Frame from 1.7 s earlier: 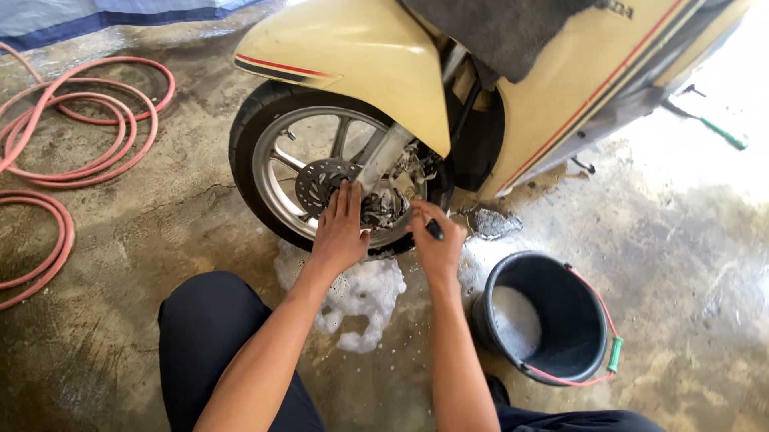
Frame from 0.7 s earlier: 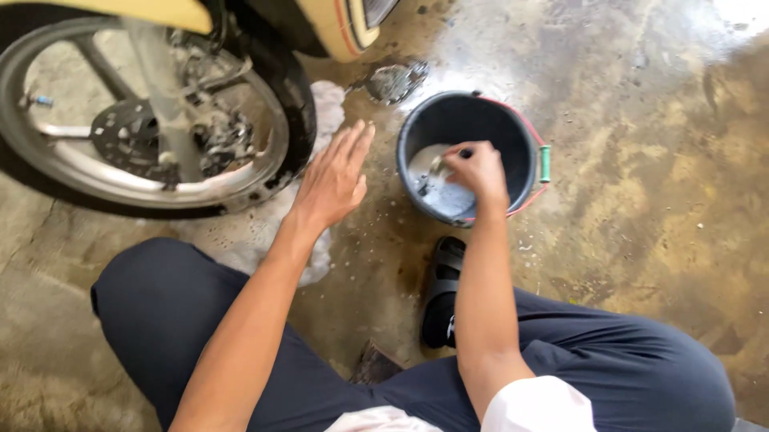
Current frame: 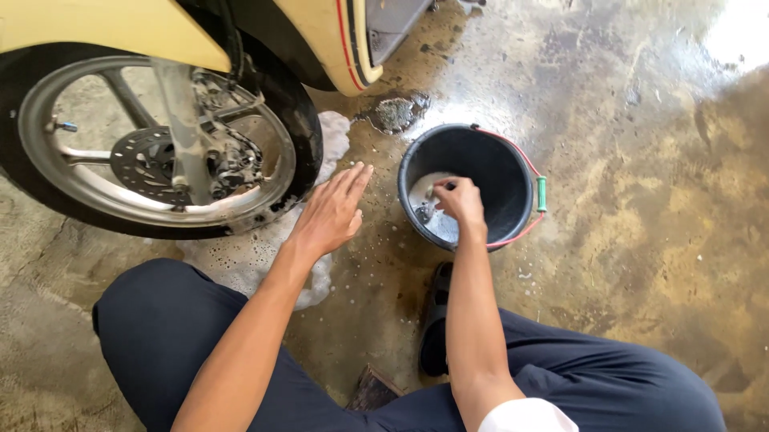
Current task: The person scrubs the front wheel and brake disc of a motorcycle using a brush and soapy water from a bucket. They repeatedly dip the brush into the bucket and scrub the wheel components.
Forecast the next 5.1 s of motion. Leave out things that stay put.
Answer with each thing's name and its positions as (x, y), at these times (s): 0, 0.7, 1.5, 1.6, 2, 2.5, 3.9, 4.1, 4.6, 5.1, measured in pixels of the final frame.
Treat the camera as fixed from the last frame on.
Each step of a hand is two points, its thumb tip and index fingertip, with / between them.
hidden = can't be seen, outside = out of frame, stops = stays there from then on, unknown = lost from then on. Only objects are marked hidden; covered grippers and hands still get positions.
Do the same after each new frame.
paintbrush with black-tipped handle: (440, 192) (369, 134) (263, 132) (263, 139) (259, 119) (267, 139) (245, 116) (237, 121) (259, 118) (271, 124)
left hand: (356, 212)/(370, 166) (298, 178)/(287, 125) (229, 187)/(173, 143) (229, 193)/(177, 149) (235, 196)/(194, 155) (247, 191)/(199, 152) (244, 209)/(206, 164) (251, 198)/(205, 162) (256, 203)/(209, 160) (256, 201)/(211, 162)
right hand: (435, 192)/(435, 186) (365, 139)/(361, 127) (274, 140)/(250, 125) (271, 146)/(242, 138) (271, 136)/(247, 122) (276, 146)/(255, 137) (259, 125)/(235, 111) (251, 133)/(225, 121) (265, 125)/(240, 118) (277, 129)/(254, 118)

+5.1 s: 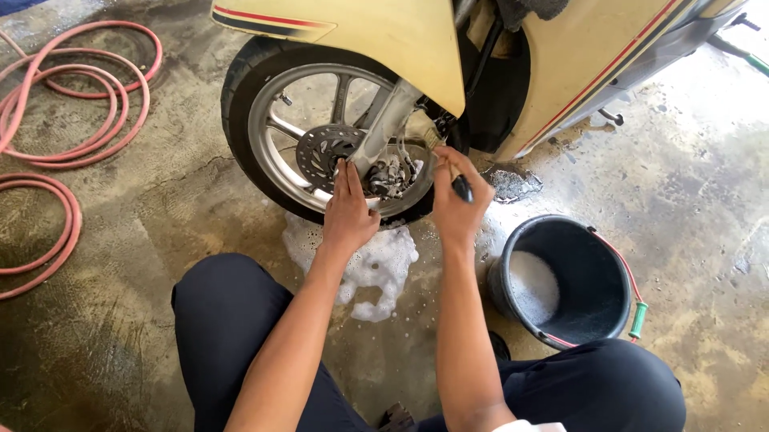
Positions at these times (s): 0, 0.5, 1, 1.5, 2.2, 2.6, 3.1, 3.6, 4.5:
paintbrush with black-tipped handle: (442, 158) (439, 159) (441, 151) (438, 148) (421, 141) (393, 134) (411, 133) (398, 126) (410, 159)
right hand: (444, 164)/(433, 148) (436, 167)/(427, 152) (439, 162)/(427, 145) (433, 152)/(418, 137) (420, 145)/(405, 126) (396, 147)/(379, 132) (408, 146)/(402, 133) (397, 130)/(384, 119) (411, 156)/(400, 143)

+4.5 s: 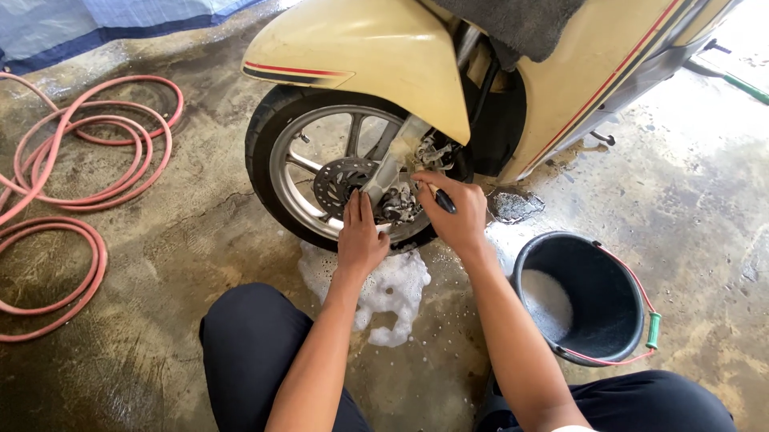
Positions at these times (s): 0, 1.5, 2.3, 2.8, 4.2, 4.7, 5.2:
paintbrush with black-tipped handle: (427, 186) (436, 171) (404, 189) (406, 185) (447, 179) (440, 178) (446, 174)
right hand: (427, 183)/(416, 172) (435, 188)/(427, 178) (401, 199)/(397, 192) (405, 190)/(397, 180) (447, 186)/(436, 181) (438, 186)/(427, 177) (446, 186)/(435, 174)

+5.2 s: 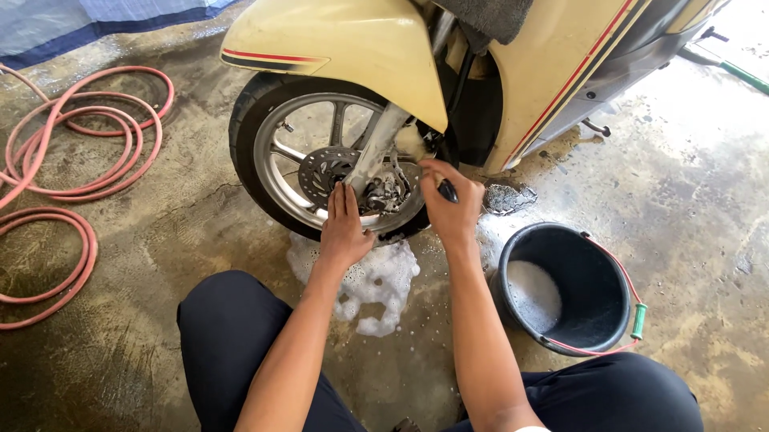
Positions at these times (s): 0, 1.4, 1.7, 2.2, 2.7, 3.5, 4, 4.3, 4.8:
paintbrush with black-tipped handle: (429, 166) (411, 179) (419, 179) (435, 168) (432, 166) (454, 164) (456, 168) (448, 173) (438, 175)
right hand: (430, 178)/(418, 166) (412, 186)/(400, 172) (418, 181)/(405, 167) (433, 176)/(421, 162) (433, 176)/(420, 164) (458, 173)/(448, 165) (456, 175)/(449, 163) (450, 177)/(439, 171) (444, 179)/(434, 173)

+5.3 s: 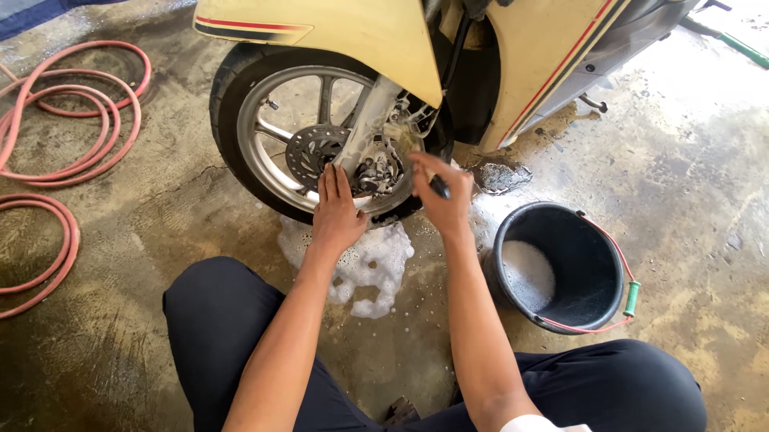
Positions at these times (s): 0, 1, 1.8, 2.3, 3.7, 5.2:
paintbrush with black-tipped handle: (419, 162) (408, 154) (417, 149) (400, 137) (373, 161) (386, 180)
right hand: (419, 167)/(406, 155) (409, 164)/(396, 152) (422, 155)/(407, 141) (398, 146)/(386, 131) (370, 170)/(360, 158) (381, 187)/(368, 181)

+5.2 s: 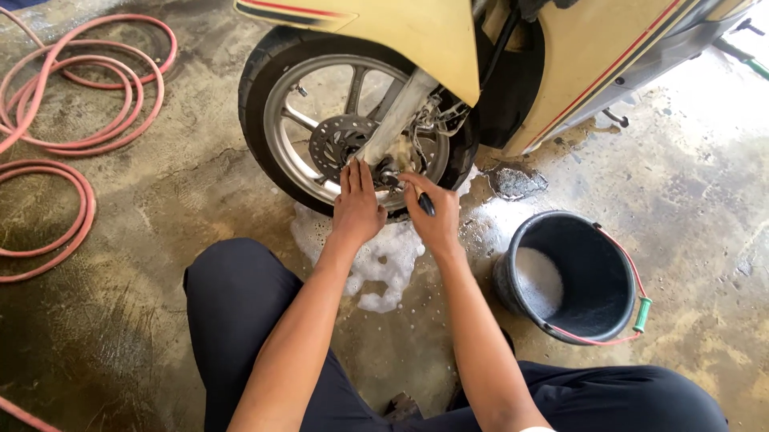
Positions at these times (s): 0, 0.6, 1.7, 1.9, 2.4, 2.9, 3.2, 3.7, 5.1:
paintbrush with black-tipped handle: (413, 178) (422, 169) (406, 179) (409, 181) (415, 167) (410, 169) (406, 171) (404, 155) (433, 150)
right hand: (407, 184)/(396, 177) (426, 176)/(414, 168) (407, 188)/(397, 178) (409, 179)/(397, 168) (411, 175)/(402, 166) (408, 175)/(396, 165) (407, 171)/(394, 163) (407, 161)/(397, 153) (433, 158)/(421, 146)

